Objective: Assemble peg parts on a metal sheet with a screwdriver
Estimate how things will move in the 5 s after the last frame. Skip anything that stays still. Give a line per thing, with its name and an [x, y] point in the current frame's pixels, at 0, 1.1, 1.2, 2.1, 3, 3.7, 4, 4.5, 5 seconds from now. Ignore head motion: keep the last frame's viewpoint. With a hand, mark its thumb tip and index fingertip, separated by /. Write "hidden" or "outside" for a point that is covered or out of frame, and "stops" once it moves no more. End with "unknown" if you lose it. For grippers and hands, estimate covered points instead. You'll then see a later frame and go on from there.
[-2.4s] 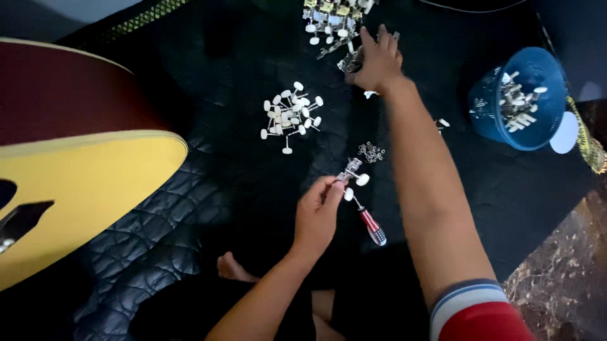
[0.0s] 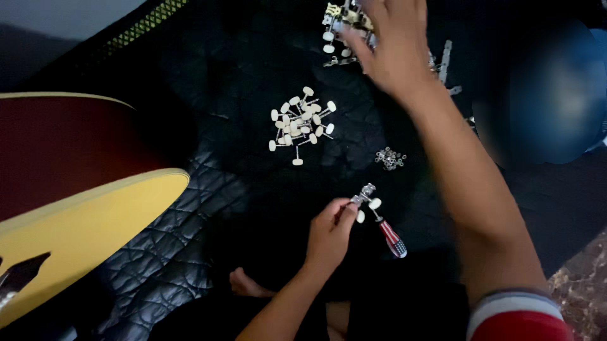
metal tuner plate with two white pegs: [361, 200] [351, 196] [351, 196] [359, 198] [360, 199] [388, 239] [393, 243] [393, 241] [365, 219]
American flag pattern screwdriver: [391, 237] [382, 223] [383, 225] [402, 242] [402, 242] hidden hidden hidden [394, 241]
small metal string post: hidden [486, 169] [486, 169] [486, 169] [465, 177] [405, 232] [410, 238] [388, 232] hidden
left hand: [354, 208]/[362, 207] [343, 207]/[351, 203] [342, 207]/[350, 204] [351, 214]/[358, 204] [351, 212]/[359, 212] [376, 245]/[381, 240] [379, 251]/[392, 235] [378, 251]/[392, 241] [356, 230]/[362, 221]

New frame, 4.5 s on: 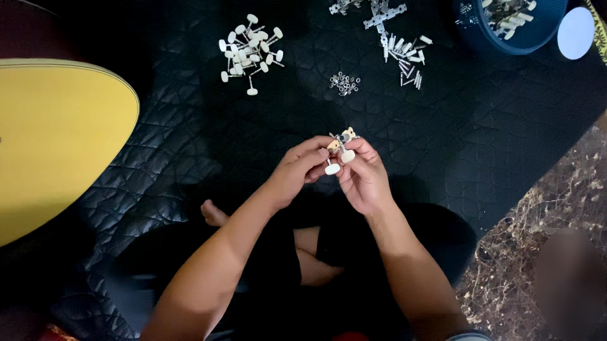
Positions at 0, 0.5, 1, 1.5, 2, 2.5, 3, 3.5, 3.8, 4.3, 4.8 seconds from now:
metal tuner plate with two white pegs: [340, 145] [313, 129] [309, 147] [312, 148] [312, 147] [304, 156] [305, 156] [304, 157] [304, 156] [311, 147] [310, 147]
American flag pattern screwdriver: hidden [344, 149] [394, 144] stops
left hand: [325, 153]/[339, 144] [305, 139]/[313, 134] [303, 154]/[309, 153] [304, 155]/[310, 152] [304, 155]/[309, 151] [302, 154]/[310, 150] [300, 156]/[309, 152] [301, 156]/[310, 151] [298, 157]/[308, 150] [299, 157]/[309, 150] [297, 152]/[308, 149]
right hand: [343, 153]/[345, 146] [337, 156]/[344, 132] [357, 125]/[357, 111] [344, 97]/[344, 93] [333, 123]/[330, 119] [304, 157]/[306, 156] [303, 153]/[305, 155] [302, 151]/[305, 154] [302, 150]/[308, 153] [350, 114]/[346, 110] [335, 106]/[332, 99]

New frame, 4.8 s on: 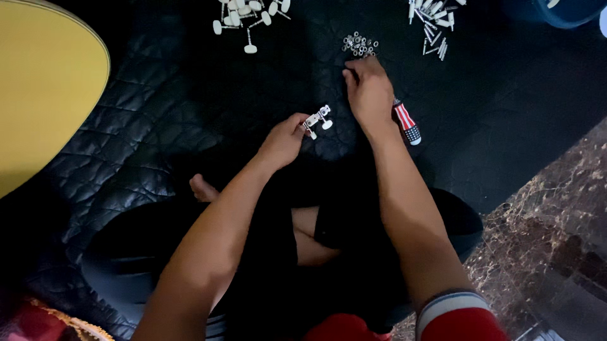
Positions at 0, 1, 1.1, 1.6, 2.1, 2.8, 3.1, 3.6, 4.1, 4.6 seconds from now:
metal tuner plate with two white pegs: [316, 118] [307, 128] stops
right hand: [348, 72]/[346, 64] [310, 123]/[308, 121] [311, 125]/[309, 123] [308, 124]/[308, 124] [312, 123]/[312, 124] [310, 123]/[312, 122] [309, 124]/[312, 122] [315, 124]/[313, 121] [314, 119]/[315, 118] [307, 120]/[306, 122]

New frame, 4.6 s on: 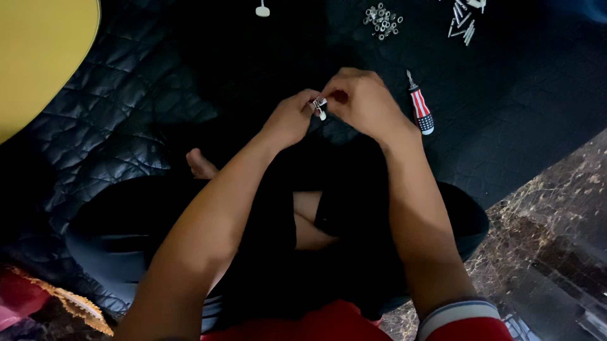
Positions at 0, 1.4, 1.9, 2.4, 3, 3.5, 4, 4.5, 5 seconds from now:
American flag pattern screwdriver: [420, 105] [420, 105] [420, 105] [420, 105] [420, 105] [420, 105] [420, 105] [414, 93] [363, 149]
right hand: [322, 97]/[321, 99] [324, 94]/[326, 95] [323, 100]/[320, 103] [323, 101]/[321, 105] [321, 97]/[320, 101] [320, 101]/[318, 100] [320, 100]/[319, 99] [401, 102]/[419, 88] [383, 141]/[369, 127]

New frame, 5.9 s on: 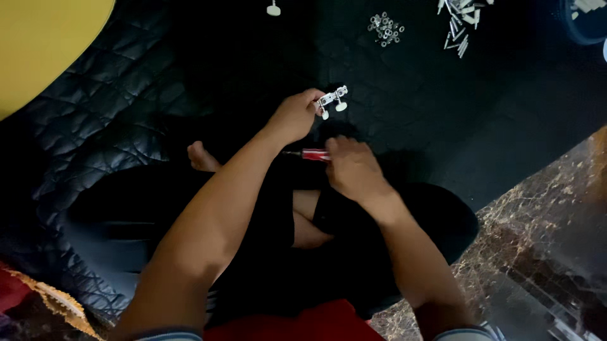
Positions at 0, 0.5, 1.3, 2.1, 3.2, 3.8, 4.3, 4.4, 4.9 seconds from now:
American flag pattern screwdriver: [318, 154] [358, 125] [353, 124] [351, 121] [337, 105] [335, 108] [340, 114] stops
right hand: [329, 160]/[330, 149] [363, 142]/[368, 124] [358, 142]/[362, 123] [356, 139]/[359, 119] [341, 107]/[349, 99] [339, 121]/[340, 111] [337, 127]/[346, 111] [334, 124]/[346, 110] [335, 122]/[352, 112]

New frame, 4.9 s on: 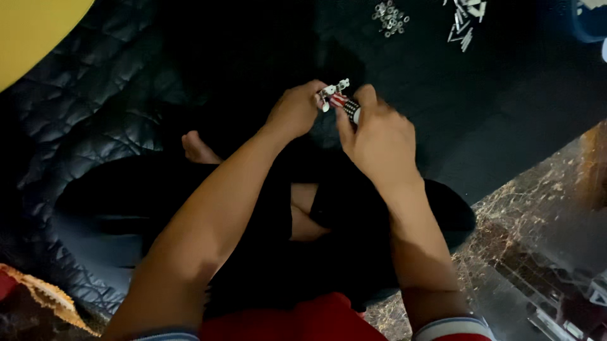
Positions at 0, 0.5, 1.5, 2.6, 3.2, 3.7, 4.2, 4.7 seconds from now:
right hand: [339, 115]/[356, 105] [353, 105]/[362, 99] [339, 127]/[348, 110] [345, 112]/[346, 110] [345, 115]/[352, 97] [348, 110]/[355, 105] [347, 122]/[351, 114] [351, 119]/[352, 116]

